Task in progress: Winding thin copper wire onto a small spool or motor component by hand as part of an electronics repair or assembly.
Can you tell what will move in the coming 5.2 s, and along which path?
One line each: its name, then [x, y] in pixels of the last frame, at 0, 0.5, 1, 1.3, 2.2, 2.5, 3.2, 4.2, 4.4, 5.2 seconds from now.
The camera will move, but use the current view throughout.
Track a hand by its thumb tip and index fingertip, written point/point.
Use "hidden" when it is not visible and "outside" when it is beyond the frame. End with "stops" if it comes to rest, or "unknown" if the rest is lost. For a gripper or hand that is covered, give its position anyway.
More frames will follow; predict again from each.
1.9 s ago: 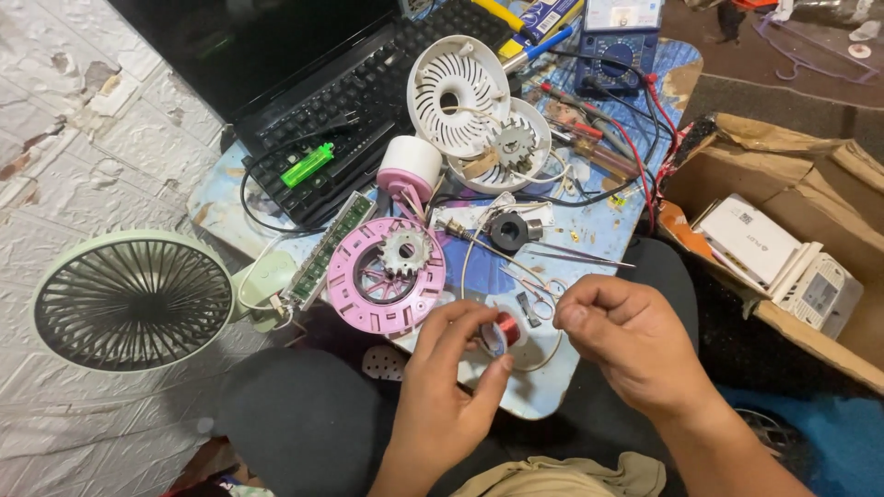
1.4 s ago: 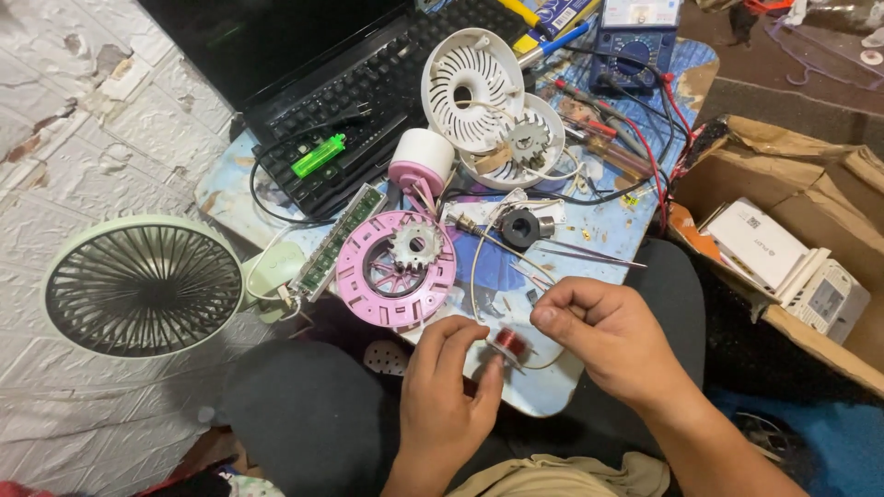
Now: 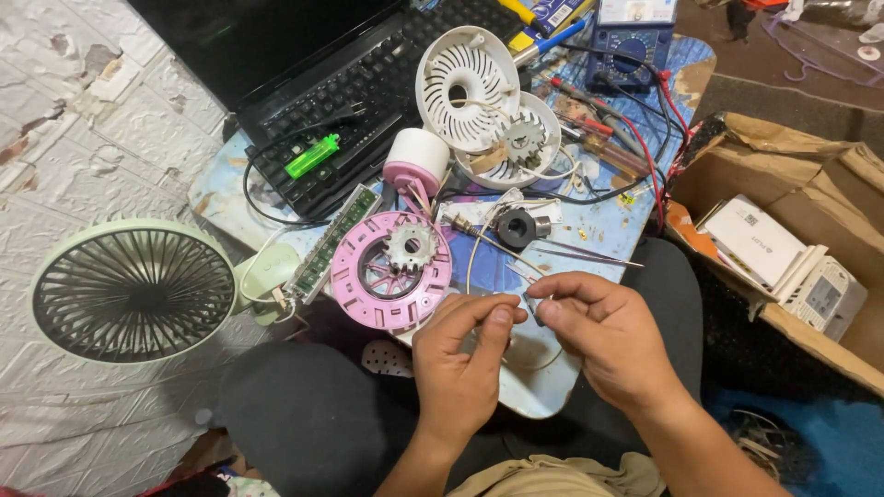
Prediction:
left hand: [505, 307]/[519, 303] [515, 315]/[519, 301] [518, 302]/[523, 308] [502, 291]/[508, 292] [517, 303]/[520, 304] [515, 300]/[515, 297] [523, 300]/[527, 289] [523, 302]/[502, 266] [530, 306]/[511, 271] [525, 306]/[518, 279]
right hand: [542, 306]/[529, 292] [541, 303]/[532, 306] [546, 300]/[537, 296] [549, 300]/[545, 327] [528, 332]/[513, 328] [539, 314]/[534, 297] [542, 306]/[533, 296] [553, 310]/[545, 295] [549, 301]/[540, 301] [593, 283]/[579, 287]

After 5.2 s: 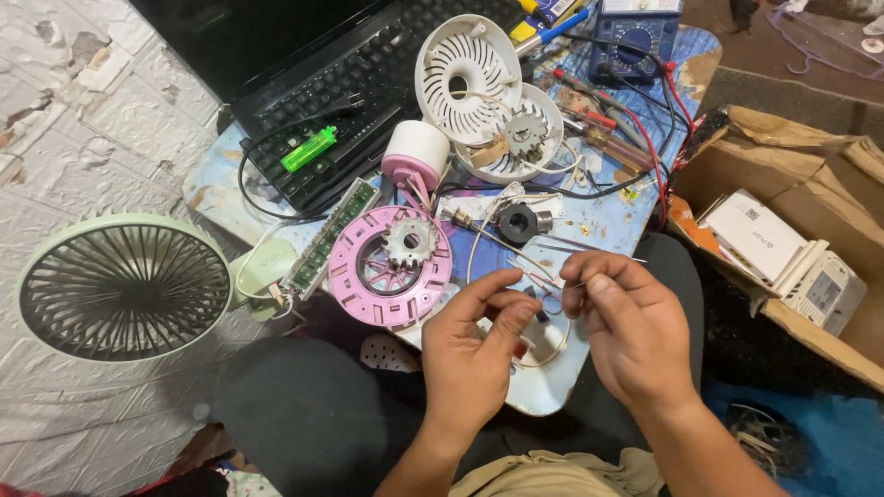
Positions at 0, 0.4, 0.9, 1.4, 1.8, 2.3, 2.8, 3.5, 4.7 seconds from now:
left hand: [527, 303]/[520, 275] [532, 302]/[525, 277] [534, 302]/[527, 274] [533, 307]/[526, 265] [528, 310]/[529, 269] [524, 306]/[510, 261] [520, 304]/[502, 253] [522, 309]/[514, 256] [525, 320]/[528, 245]
right hand: [596, 279]/[582, 283] [559, 298]/[551, 309] [553, 303]/[546, 307] [550, 310]/[544, 320] [549, 309]/[545, 317] [559, 303]/[552, 303] [544, 311]/[534, 300] [536, 314]/[536, 328] [533, 332]/[528, 335]

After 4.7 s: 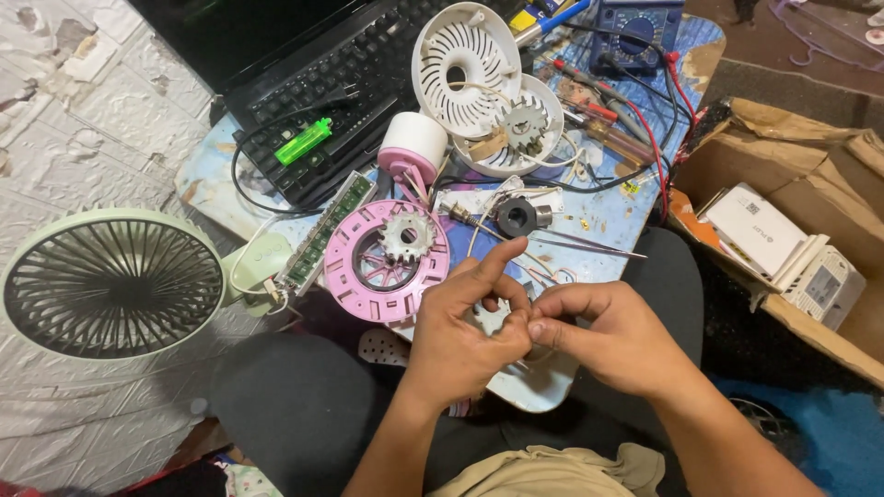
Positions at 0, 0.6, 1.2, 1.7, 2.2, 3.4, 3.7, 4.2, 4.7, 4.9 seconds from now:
left hand: [523, 317]/[526, 241] [515, 322]/[523, 232] [516, 323]/[524, 234] [529, 317]/[518, 224] [534, 313]/[525, 241] [530, 316]/[536, 321] stops
right hand: [530, 328]/[526, 331] [554, 311]/[528, 315] [539, 323]/[531, 310] [552, 313]/[552, 314] [559, 306]/[561, 306] [582, 298]/[566, 302] [555, 315]/[549, 302] [581, 310]/[557, 305] [553, 316]/[550, 309] [589, 310]/[556, 296]

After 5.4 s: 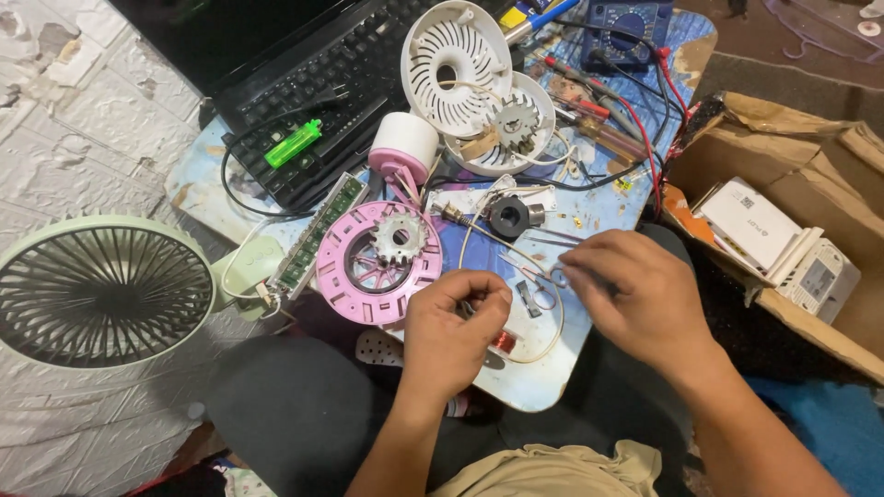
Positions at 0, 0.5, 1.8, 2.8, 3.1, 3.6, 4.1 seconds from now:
pink metal tweezers: [558, 239] [553, 242] [544, 286] [543, 292] [546, 295] stops
left hand: [502, 301]/[509, 297] [514, 292]/[518, 291] [513, 294]/[519, 294] [514, 299]/[518, 299] [519, 302]/[521, 302] stops
right hand: [568, 270]/[568, 258] [573, 245]/[574, 235] [548, 283]/[536, 278] [558, 294]/[541, 284] [561, 296]/[542, 285] [554, 297]/[536, 282] [553, 296]/[537, 283]

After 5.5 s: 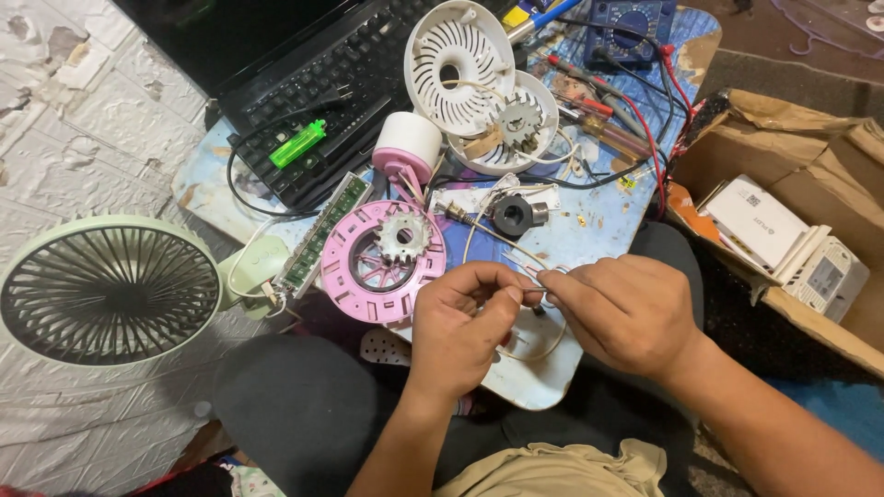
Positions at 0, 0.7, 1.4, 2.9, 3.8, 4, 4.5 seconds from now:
right hand: [557, 292]/[542, 274] [556, 288]/[547, 276] [565, 290]/[542, 277] [556, 303]/[549, 282] [558, 303]/[549, 288] [561, 304]/[551, 286] [579, 289]/[558, 283]

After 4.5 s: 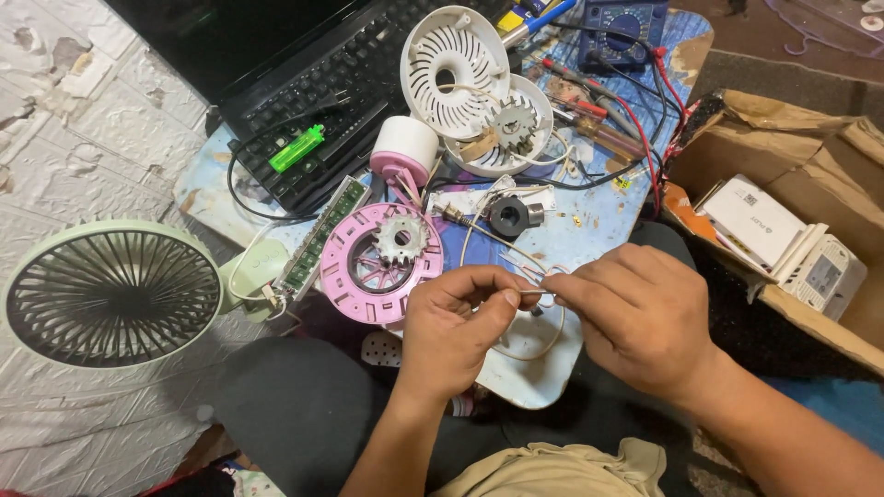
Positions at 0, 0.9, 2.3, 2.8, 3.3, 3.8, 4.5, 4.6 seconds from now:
small spool of copper wire: [494, 339] [494, 339] [494, 339] [494, 339] [494, 339] [494, 339] [513, 337] [544, 342]
pink metal tweezers: [539, 291] [536, 291] [533, 297] [534, 296] [544, 288] [552, 238] [583, 238] [583, 238]
left hand: [514, 292]/[522, 288] [514, 292]/[521, 293] [515, 300]/[522, 304] [510, 302]/[525, 307] [502, 297]/[518, 303] [487, 288]/[496, 300] [490, 293]/[499, 276] [464, 298]/[476, 263]
right hand: [574, 288]/[553, 282] [562, 301]/[549, 281] [569, 308]/[541, 286] [566, 300]/[542, 282] [562, 307]/[549, 276] [569, 248]/[564, 237] [504, 310]/[484, 276] [516, 294]/[495, 295]

